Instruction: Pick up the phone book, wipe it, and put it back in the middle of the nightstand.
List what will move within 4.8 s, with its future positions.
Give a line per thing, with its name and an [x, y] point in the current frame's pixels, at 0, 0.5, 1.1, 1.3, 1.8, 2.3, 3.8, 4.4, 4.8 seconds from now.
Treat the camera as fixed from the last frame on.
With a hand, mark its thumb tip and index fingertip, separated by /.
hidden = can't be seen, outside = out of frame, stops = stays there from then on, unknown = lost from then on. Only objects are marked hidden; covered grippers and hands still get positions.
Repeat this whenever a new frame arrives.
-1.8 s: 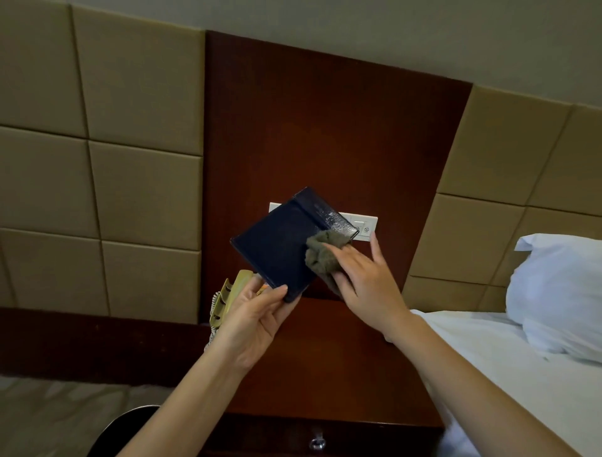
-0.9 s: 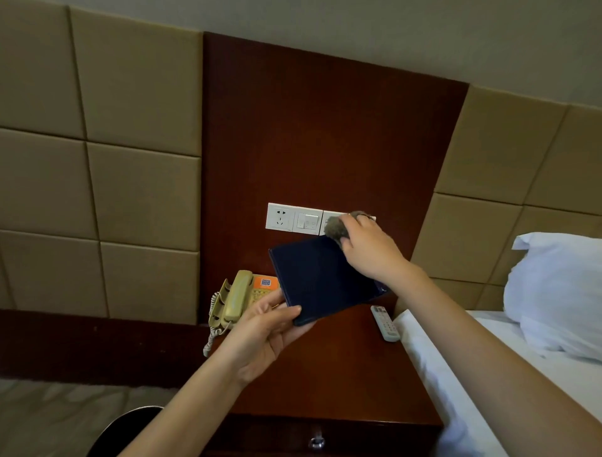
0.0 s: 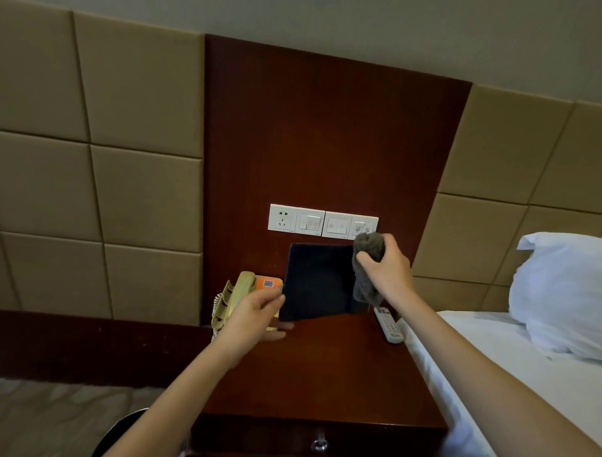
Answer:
dark blue phone book: [329, 280] [316, 270] [296, 246] [305, 232] [308, 235] [317, 231] [293, 218] [298, 210] [312, 264]
gray-green rag: [367, 259] [366, 248] [327, 253] [310, 254] [299, 261] [289, 253] [318, 221] [330, 214] [336, 210]
left hand: [282, 299]/[294, 283] [276, 298]/[299, 312] [285, 293]/[293, 286] [284, 293]/[292, 284] [279, 297]/[286, 290] [273, 300]/[278, 297] [280, 261]/[291, 259] [284, 259]/[298, 255] [307, 277]/[320, 274]
right hand: [358, 249]/[367, 241] [353, 251]/[360, 232] [291, 280]/[292, 241] [286, 282]/[271, 251] [276, 296]/[256, 270] [261, 297]/[240, 274] [313, 237]/[304, 209] [311, 234]/[305, 200] [310, 222]/[302, 197]

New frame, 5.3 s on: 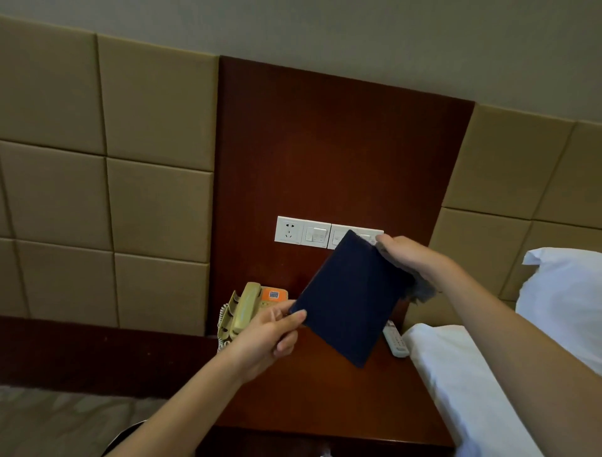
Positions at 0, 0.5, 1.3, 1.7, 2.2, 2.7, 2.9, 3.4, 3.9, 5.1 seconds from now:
dark blue phone book: [352, 297] [294, 237] [297, 235] [303, 266] [319, 259] [303, 282] [318, 272] [308, 240] [329, 251] [358, 345]
gray-green rag: [419, 285] [314, 301] [323, 304] [368, 309] [380, 256] [328, 237] [340, 227] [327, 250] [336, 270] [400, 412]
left hand: [304, 313]/[320, 302] [264, 276]/[275, 275] [277, 276]/[288, 272] [257, 257]/[229, 214] [279, 253]/[283, 246] [285, 264]/[292, 263] [284, 270]/[289, 267] [273, 258]/[283, 260] [291, 276]/[299, 275] [365, 318]/[364, 313]
right hand: [376, 236]/[378, 259] [327, 252]/[320, 250] [333, 251]/[320, 257] [337, 267]/[329, 286] [393, 227]/[382, 225] [300, 255]/[290, 225] [339, 240]/[334, 215] [302, 274]/[281, 254] [316, 295]/[291, 275] [375, 364]/[366, 355]

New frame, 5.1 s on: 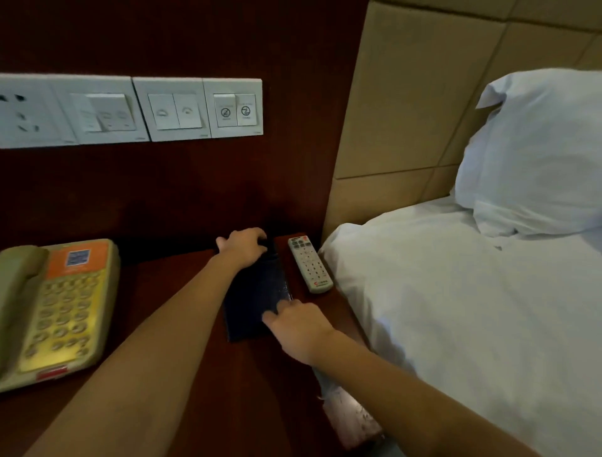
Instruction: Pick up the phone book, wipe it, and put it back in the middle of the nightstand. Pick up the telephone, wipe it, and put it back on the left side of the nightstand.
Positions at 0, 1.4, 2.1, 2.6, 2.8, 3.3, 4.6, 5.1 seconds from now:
dark blue phone book: [256, 292] [262, 272] stops
gray-green rag: [326, 384] [14, 354] outside outside outside outside [154, 289] [122, 302]
left hand: [264, 244]/[263, 234] outside outside outside outside outside outside outside
right hand: [282, 322]/[269, 308] outside outside outside outside outside [151, 268]/[159, 271] [105, 284]/[109, 284]

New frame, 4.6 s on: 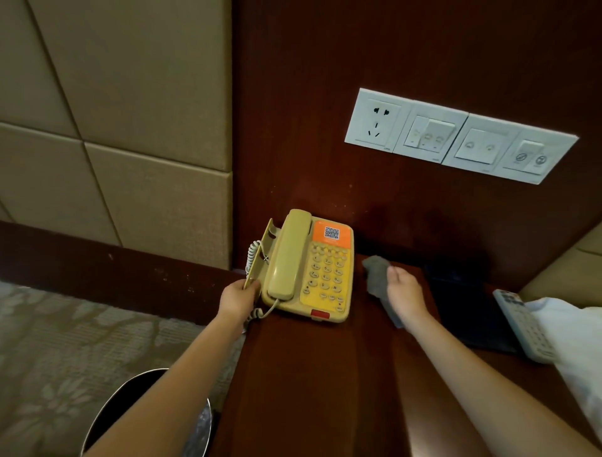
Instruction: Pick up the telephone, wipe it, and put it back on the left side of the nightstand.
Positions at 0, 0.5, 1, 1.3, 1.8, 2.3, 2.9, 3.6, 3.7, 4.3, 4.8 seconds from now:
gray-green rag: [379, 283] [356, 283] [329, 284] [296, 295] [325, 301] [266, 325] [316, 249] [263, 303] [287, 270] [384, 259] [286, 271]
yellow corded telephone: [306, 267] [306, 261] [274, 273] [233, 290] [180, 289] [190, 273] [207, 264] [212, 234] [216, 234] [230, 238] [207, 229]
left hand: [257, 280]/[265, 287] [269, 250]/[268, 262] [237, 269]/[234, 271] [185, 294]/[191, 293] [127, 304]/[150, 315] [137, 286]/[161, 288] [163, 276]/[179, 285] [168, 250]/[181, 261] [173, 250]/[188, 259] [185, 257]/[200, 261] [163, 246]/[176, 256]
right hand: [390, 266]/[383, 270] [353, 263]/[349, 264] [322, 281]/[326, 276] [284, 299]/[290, 290] [292, 321]/[292, 291] [262, 354]/[241, 326] [302, 263]/[300, 245] [258, 322]/[239, 306] [263, 288]/[249, 276] [367, 263]/[369, 248] [262, 289]/[254, 271]

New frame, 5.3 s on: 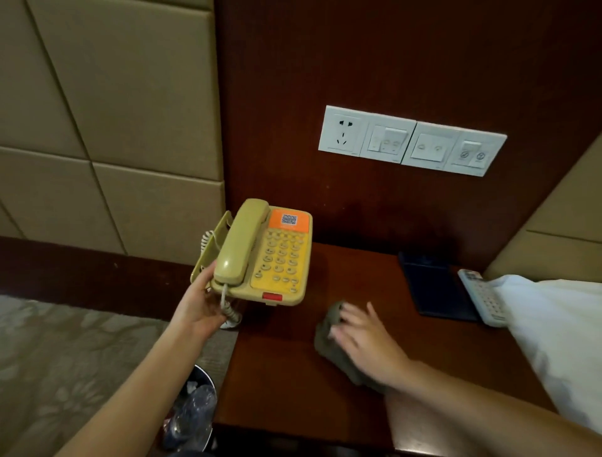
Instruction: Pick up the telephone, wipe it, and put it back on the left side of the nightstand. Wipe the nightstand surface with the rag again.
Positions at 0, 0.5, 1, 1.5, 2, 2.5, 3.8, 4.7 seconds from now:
gray-green rag: [337, 344] [349, 343] [349, 343] [349, 343] [348, 342] [390, 349] [359, 323] [363, 265]
yellow corded telephone: [260, 254] [278, 250] [283, 255] stops
left hand: [220, 261]/[236, 272] [247, 252]/[257, 260] [253, 262]/[246, 272] [255, 261]/[249, 270] [308, 264]/[310, 253] [386, 326]/[383, 335] [361, 332]/[350, 303] [362, 266]/[352, 248]
right hand: [333, 326]/[321, 326] [317, 253]/[313, 263] [319, 254]/[314, 265] [328, 261]/[324, 262] [336, 305]/[346, 309] [411, 321]/[405, 324] [364, 335]/[366, 309] [367, 268]/[372, 253]

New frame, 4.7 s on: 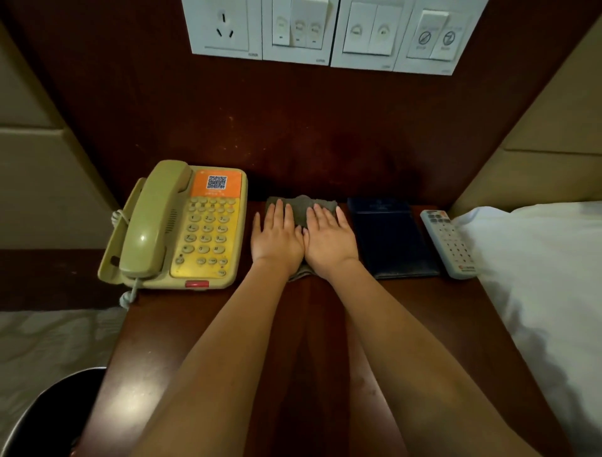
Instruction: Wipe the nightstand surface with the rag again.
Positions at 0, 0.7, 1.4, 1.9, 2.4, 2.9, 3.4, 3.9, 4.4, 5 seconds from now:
gray-green rag: [302, 221] [238, 327] [303, 350] [505, 375] [480, 331] [325, 320] [157, 341] [152, 358] [147, 350] [107, 418]
left hand: [298, 224]/[285, 201] [218, 367]/[210, 319] [301, 397]/[292, 339] [532, 444]/[515, 379] [501, 364]/[496, 319] [312, 371]/[310, 317] [117, 401]/[119, 343] [132, 349]/[140, 342] [130, 321]/[148, 332] outside/[98, 453]
right hand: [305, 226]/[312, 204] [220, 368]/[225, 319] [295, 409]/[300, 355] outside/[517, 391] [496, 372]/[512, 332] [317, 374]/[315, 317] [124, 404]/[129, 342] [128, 391]/[134, 334] [123, 363]/[137, 309] outside/[76, 442]

